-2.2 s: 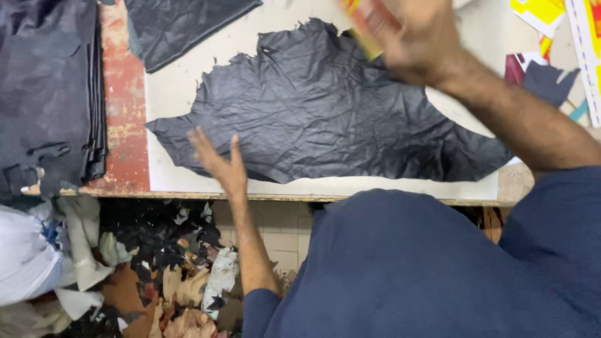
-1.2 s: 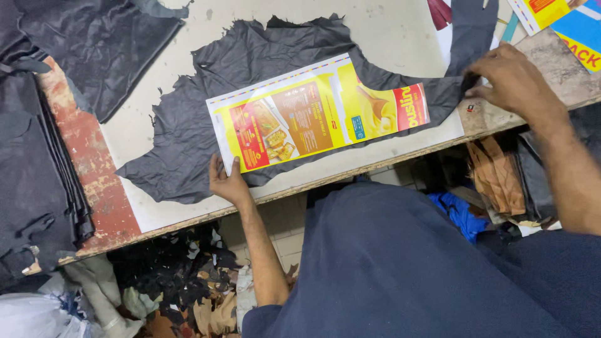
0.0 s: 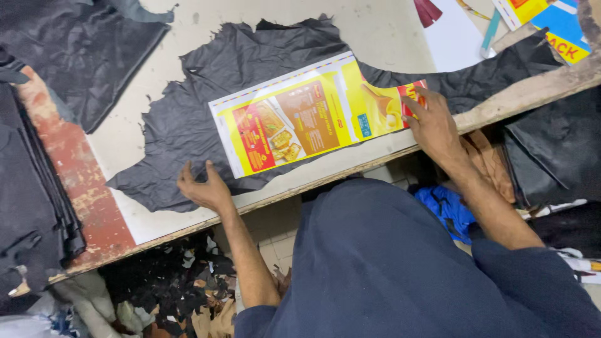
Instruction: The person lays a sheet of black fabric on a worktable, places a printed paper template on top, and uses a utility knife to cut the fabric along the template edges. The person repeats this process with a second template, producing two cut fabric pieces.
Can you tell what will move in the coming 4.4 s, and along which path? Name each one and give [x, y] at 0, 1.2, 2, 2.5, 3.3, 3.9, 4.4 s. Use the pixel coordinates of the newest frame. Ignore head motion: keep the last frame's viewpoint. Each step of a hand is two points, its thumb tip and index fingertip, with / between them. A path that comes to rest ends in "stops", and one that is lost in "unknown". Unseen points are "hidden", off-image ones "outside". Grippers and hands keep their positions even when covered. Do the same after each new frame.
black leather-like fabric sheet: [272, 99] [245, 104] [217, 112] [217, 112] [217, 112] [216, 113] [209, 115]
yellow printed template with red narrow end: [308, 115] [317, 109] [270, 124] [269, 130] [268, 124] stops
left hand: [210, 161]/[187, 161] [122, 154]/[115, 159] [152, 165]/[136, 153] [212, 191]/[192, 176] [215, 179]/[191, 163] [322, 137]/[331, 115] [324, 142]/[335, 116]
right hand: [409, 120]/[406, 100] [263, 27]/[263, 21] [264, 141]/[254, 121] [367, 138]/[378, 117] [378, 120]/[393, 99] [418, 80]/[428, 78] [422, 73]/[421, 68]

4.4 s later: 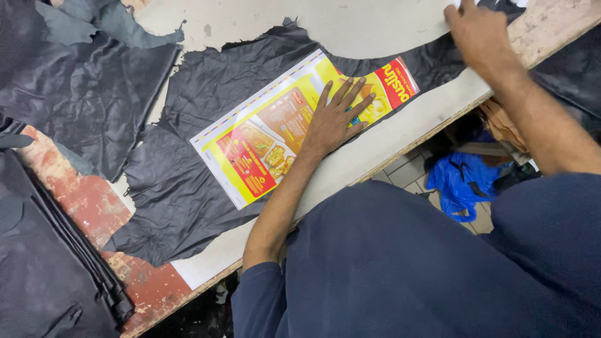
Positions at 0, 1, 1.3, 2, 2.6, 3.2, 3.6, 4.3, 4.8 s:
teal utility knife: hidden hidden hidden hidden outside outside [480, 65] [468, 74] [461, 81]
left hand: [366, 126]/[373, 96] [260, 196]/[235, 187] [260, 202]/[238, 188] [324, 138]/[321, 117] [380, 96]/[389, 64] [378, 96]/[388, 66] [381, 95]/[390, 65] stops
right hand: [453, 30]/[451, 26] [370, 106]/[379, 72] [380, 110]/[383, 73] [380, 102]/[371, 66] outside outside [467, 74]/[444, 60] [467, 89]/[451, 67] [444, 83]/[435, 69]

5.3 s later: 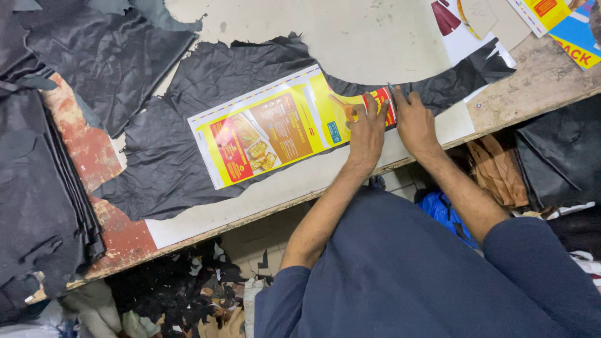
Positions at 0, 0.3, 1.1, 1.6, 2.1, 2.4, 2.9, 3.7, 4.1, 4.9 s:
teal utility knife: [393, 99] [393, 107] [452, 68] outside [552, 64] [563, 75] [564, 76] [387, 134] [368, 149] [300, 206]
long black fabric offcut: hidden hidden [446, 44] [476, 6] outside outside outside outside hidden hidden
left hand: [374, 123]/[384, 99] [375, 122]/[382, 95] [370, 118]/[381, 93] [368, 116]/[378, 94] [364, 123]/[374, 101] [366, 127]/[374, 106] [369, 124]/[375, 104] [282, 137]/[269, 122] [266, 146]/[263, 129] [253, 145]/[270, 129]
right hand: [399, 110]/[398, 89] [401, 125]/[396, 100] [464, 78]/[459, 59] [421, 3]/outside [548, 68]/[554, 65] [574, 80]/[582, 79] [571, 84]/[577, 82] [396, 140]/[386, 130] [373, 156]/[363, 140] [303, 210]/[294, 202]

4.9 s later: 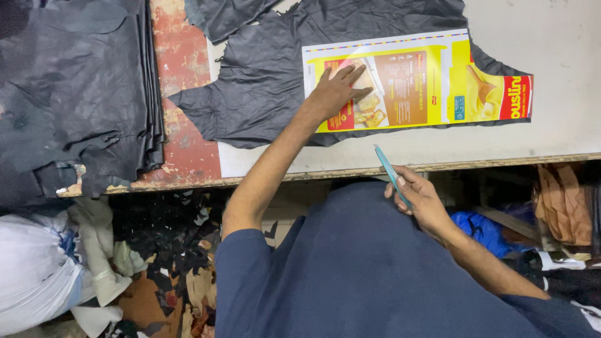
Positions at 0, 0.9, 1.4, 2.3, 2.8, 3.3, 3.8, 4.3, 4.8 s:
teal utility knife: [392, 176] [325, 131] [319, 140] [437, 127] [527, 123] [486, 136] [469, 127] [488, 121] [467, 44]
left hand: [345, 101]/[370, 90] [359, 89]/[386, 84] [356, 91]/[388, 84] [343, 103]/[379, 101] [340, 101]/[376, 101] [344, 95]/[380, 98] [393, 115]/[392, 96] [412, 111]/[454, 93] [403, 121]/[449, 72]
right hand: [396, 180]/[383, 170] [330, 134]/[319, 126] [323, 142]/[311, 131] [450, 136]/[439, 128] [547, 127]/[532, 120] [500, 160]/[489, 148] [464, 127]/[479, 109] [482, 123]/[496, 110] [466, 53]/[472, 41]

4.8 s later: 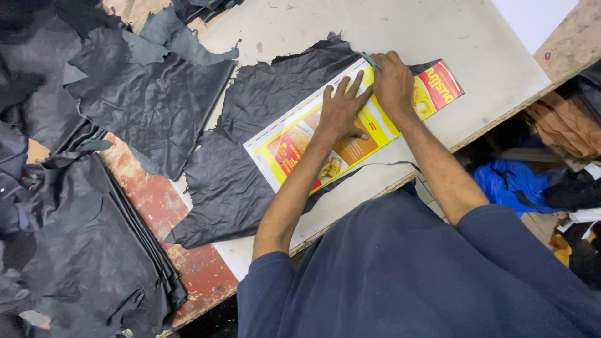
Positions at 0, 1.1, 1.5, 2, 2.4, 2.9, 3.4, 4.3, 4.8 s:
teal utility knife: [371, 61] [398, 83] [416, 75] [412, 68] [344, 91] [252, 133] [278, 117] [298, 177] [262, 147]
small curved black fabric scrap: hidden hidden hidden [401, 67] outside outside outside hidden hidden
left hand: [361, 143]/[373, 86] [358, 144]/[372, 77] [356, 145]/[373, 78] [354, 142]/[369, 78] [313, 164]/[288, 145] [315, 165]/[278, 142] [309, 167]/[259, 144] [259, 128]/[256, 125] unknown
right hand: [375, 68]/[373, 56] [409, 91]/[399, 82] [432, 80]/[418, 76] [442, 54]/[426, 56] [363, 87]/[350, 84] [263, 131]/[253, 129] [290, 117]/[276, 114] [303, 179]/[292, 167] [262, 150]/[256, 140]

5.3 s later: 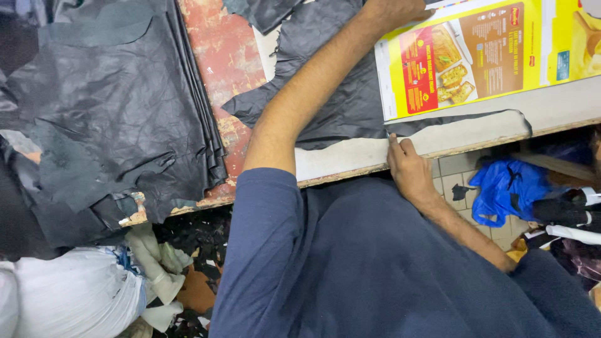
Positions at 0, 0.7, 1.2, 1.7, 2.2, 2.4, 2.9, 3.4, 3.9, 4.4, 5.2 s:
black leather-like fabric sheet: [352, 61] [352, 61] [352, 61] [352, 61] [352, 61] [352, 61] [352, 61] [352, 40] [330, 37] [439, 27] [436, 26]
yellow printed template with red narrow end: [498, 52] [494, 44] [494, 33] [565, 104] [382, 45] [300, 7] outside outside stops
teal utility knife: [390, 137] outside [577, 20] outside outside outside [397, 37] [420, 128] [438, 138] [566, 86] outside
dark fabric panel with curved edge: hidden hidden hidden [565, 81] [382, 33] [288, 1] outside outside stops
left hand: [440, 10]/[421, 6] [401, 47]/outside [395, 5]/outside [519, 176]/[509, 173] [304, 156]/[302, 149] [251, 123]/[244, 110] [251, 15]/outside outside outside outside [498, 126]/[494, 90]
right hand: [390, 152]/[391, 134] [568, 39]/outside [561, 35]/outside outside outside outside outside [417, 131]/[418, 120] [456, 134]/[448, 129] [569, 99]/[562, 89] outside

